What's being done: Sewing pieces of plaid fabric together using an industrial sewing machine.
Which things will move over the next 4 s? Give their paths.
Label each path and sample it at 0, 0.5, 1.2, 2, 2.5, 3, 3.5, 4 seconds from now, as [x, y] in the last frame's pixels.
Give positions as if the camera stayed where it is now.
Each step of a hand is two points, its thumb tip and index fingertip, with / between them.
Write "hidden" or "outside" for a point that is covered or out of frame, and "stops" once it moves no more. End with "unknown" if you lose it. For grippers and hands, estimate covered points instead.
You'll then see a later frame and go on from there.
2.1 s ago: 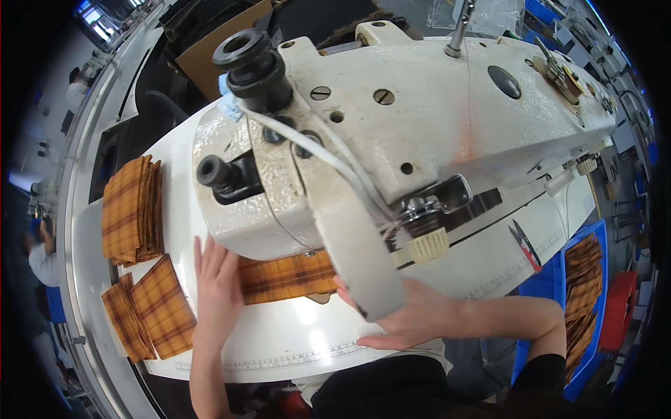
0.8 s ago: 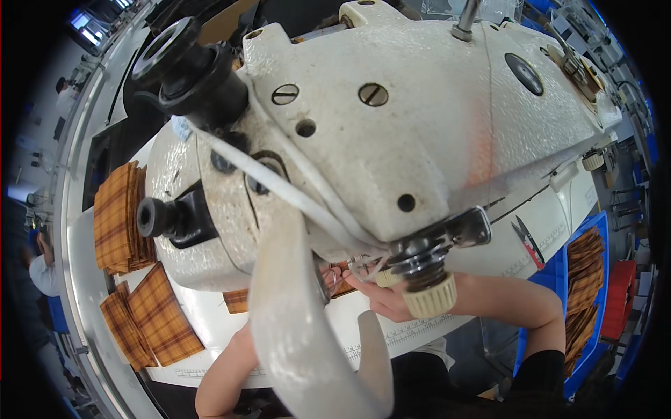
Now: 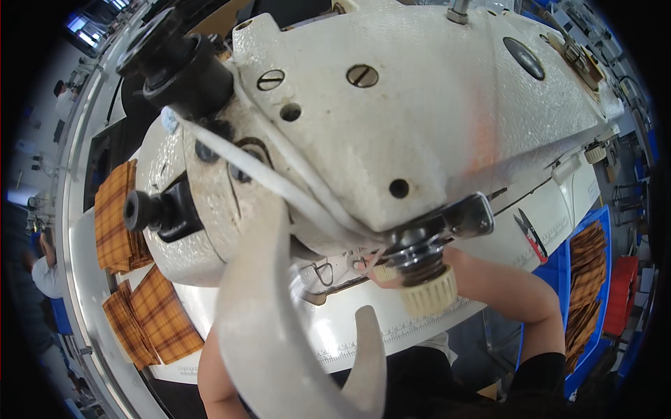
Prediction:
orange plaid fabric piece: [247, 272] [247, 259] [128, 334] stops
orange plaid fabric piece: [165, 316] [165, 316] [165, 316] [81, 327] [268, 344] [289, 338] [290, 335] [300, 334]
left hand: [291, 268]/[295, 255] [239, 216]/[232, 196] [152, 331]/[144, 321] [80, 361]/[79, 349] [329, 366]/[313, 351] [251, 355]/[245, 348] [311, 314]/[300, 307] [300, 313]/[293, 310]
right hand: [368, 260]/[367, 250] [375, 256]/[375, 244] [390, 248]/[373, 243] [218, 353]/[190, 329] [351, 374]/[318, 353] [343, 338]/[335, 306] [343, 355]/[336, 326] [349, 366]/[338, 340]

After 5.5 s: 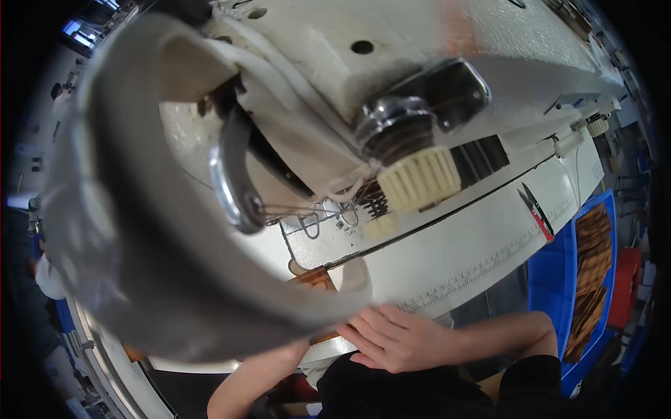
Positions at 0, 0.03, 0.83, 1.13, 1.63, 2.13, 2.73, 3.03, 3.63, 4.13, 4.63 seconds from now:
orange plaid fabric piece: [310, 283] [311, 280] [225, 274] [227, 273] hidden hidden [259, 261] [292, 307] [289, 326] [288, 299] [253, 275]
left hand: [304, 304]/[309, 290] [307, 312]/[315, 295] [312, 253]/[309, 236] [307, 243]/[307, 231] [298, 272]/[314, 251] [290, 236]/[295, 213] [260, 273]/[248, 260] [306, 299]/[297, 279] [305, 313]/[322, 286] [319, 304]/[321, 259] [315, 265]/[322, 237]
right hand: [356, 356]/[347, 321] [355, 358]/[346, 323] [342, 290]/[339, 234] [344, 284]/[351, 243] [354, 267]/[365, 248] [363, 249]/[368, 225] [356, 306]/[345, 279] [359, 332]/[339, 308] [356, 337]/[344, 299] [351, 322]/[346, 269] [349, 288]/[350, 253]

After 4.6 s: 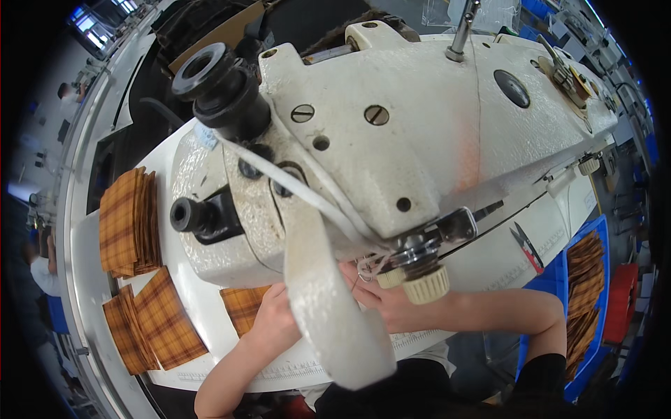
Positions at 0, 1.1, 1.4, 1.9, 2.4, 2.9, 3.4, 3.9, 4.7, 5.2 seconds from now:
orange plaid fabric piece: [262, 303] [285, 293] [288, 289] [265, 295] [276, 290] [331, 282] [241, 301] [214, 296] [176, 288] [114, 342]
left hand: [320, 296]/[328, 270] [305, 280]/[311, 270] [281, 291]/[288, 274] [230, 297]/[225, 268] [279, 289]/[283, 271] [310, 303]/[331, 284] [301, 295]/[320, 275] [284, 273]/[290, 244] [148, 293]/[153, 296] [185, 348]/[177, 338]
right hand: [351, 317]/[354, 285] [354, 297]/[382, 286] [365, 292]/[374, 275] [309, 343]/[291, 286] [356, 345]/[346, 289] [374, 300]/[365, 287] [382, 288]/[384, 279] [372, 277]/[375, 269] [380, 265]/[379, 253] [355, 314]/[329, 313]

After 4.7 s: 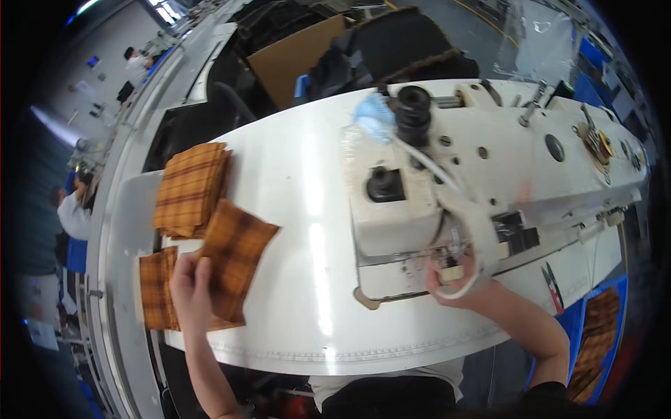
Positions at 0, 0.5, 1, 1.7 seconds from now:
orange plaid fabric piece: [233, 260] [145, 294] stops
orange plaid fabric piece: [217, 314] [217, 314] [203, 290] [319, 336]
left hand: [200, 258]/[203, 262] [215, 320]/[210, 308] [197, 299]/[198, 295] [350, 366]/[343, 354]
right hand: [425, 279]/[428, 267] [395, 318]/[374, 312] [253, 344]/[231, 316] [368, 378]/[347, 360]

